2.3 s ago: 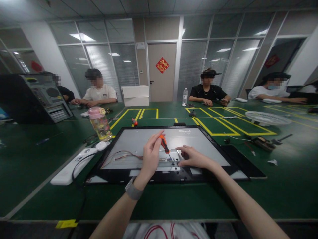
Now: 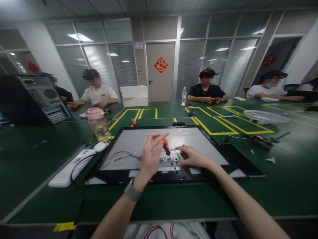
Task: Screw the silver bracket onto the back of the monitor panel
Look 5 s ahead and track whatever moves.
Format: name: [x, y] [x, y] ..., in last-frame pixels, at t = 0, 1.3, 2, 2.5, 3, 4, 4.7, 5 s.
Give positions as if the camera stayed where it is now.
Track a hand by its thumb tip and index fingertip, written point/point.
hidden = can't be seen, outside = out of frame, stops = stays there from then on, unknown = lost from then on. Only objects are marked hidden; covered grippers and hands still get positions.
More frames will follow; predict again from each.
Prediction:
orange and black screwdriver: [167, 149] [165, 148] [153, 144] [154, 144] [154, 144] [153, 143] [149, 143] [149, 142]
left hand: [163, 141]/[168, 135] [162, 141]/[165, 132] [158, 138]/[153, 132] [159, 139]/[154, 132] [158, 139]/[153, 132] [157, 138]/[152, 131] [149, 133]/[140, 128] [149, 132]/[140, 128]
right hand: [178, 165]/[174, 150] [177, 165]/[174, 151] [178, 164]/[174, 151] [178, 165]/[174, 150] [178, 165]/[174, 151] [178, 165]/[174, 151] [169, 158]/[168, 152] [161, 163]/[161, 157]

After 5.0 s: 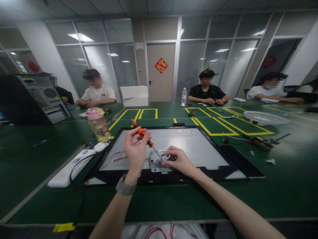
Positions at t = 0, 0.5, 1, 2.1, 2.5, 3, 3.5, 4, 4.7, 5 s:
orange and black screwdriver: [150, 143] [145, 141] [142, 140] stops
left hand: [149, 132]/[140, 128] [144, 131]/[135, 128] [141, 130]/[132, 127] stops
right hand: [161, 164]/[161, 158] [163, 161]/[158, 162] [161, 161]/[158, 162] [158, 164]/[154, 167] [158, 161]/[156, 163] [160, 159]/[156, 160] [157, 161]/[155, 164] [154, 165]/[155, 166] [155, 166]/[155, 168] [157, 165]/[157, 167]

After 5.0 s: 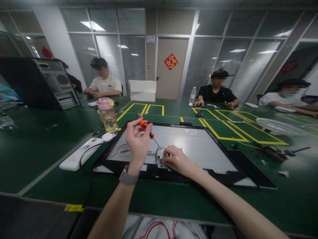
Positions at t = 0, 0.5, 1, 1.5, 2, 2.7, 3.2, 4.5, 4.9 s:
orange and black screwdriver: [151, 135] [151, 135] [152, 135] [155, 137] [160, 139] [163, 141] [146, 133] stops
left hand: [151, 124]/[141, 120] [152, 124]/[142, 120] [152, 125]/[143, 120] [157, 127]/[148, 121] [165, 133]/[159, 127] [168, 136]/[163, 130] [146, 122]/[136, 119] [148, 123]/[139, 120] [149, 124]/[140, 120]
right hand: [162, 161]/[163, 163] [164, 161]/[165, 164] [163, 161]/[165, 164] [165, 161]/[163, 163] [180, 163]/[178, 145] [181, 164]/[178, 148] [162, 159]/[156, 160] [165, 157]/[162, 160] [163, 160]/[162, 164]

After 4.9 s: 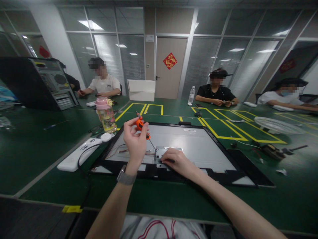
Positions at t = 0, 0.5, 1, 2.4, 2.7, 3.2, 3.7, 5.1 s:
orange and black screwdriver: [147, 135] [147, 135] [147, 135] [150, 136] [156, 138] [161, 140] [162, 141] [165, 142]
left hand: [147, 123]/[138, 120] [148, 124]/[138, 120] [148, 123]/[139, 120] [152, 125]/[143, 120] [163, 132]/[156, 125] [168, 137]/[162, 129] [167, 135]/[162, 129] [171, 139]/[166, 131]
right hand: [163, 160]/[161, 164] [163, 162]/[159, 164] [163, 162]/[160, 165] [164, 161]/[164, 166] [164, 161]/[163, 165] [166, 162]/[167, 160] stops

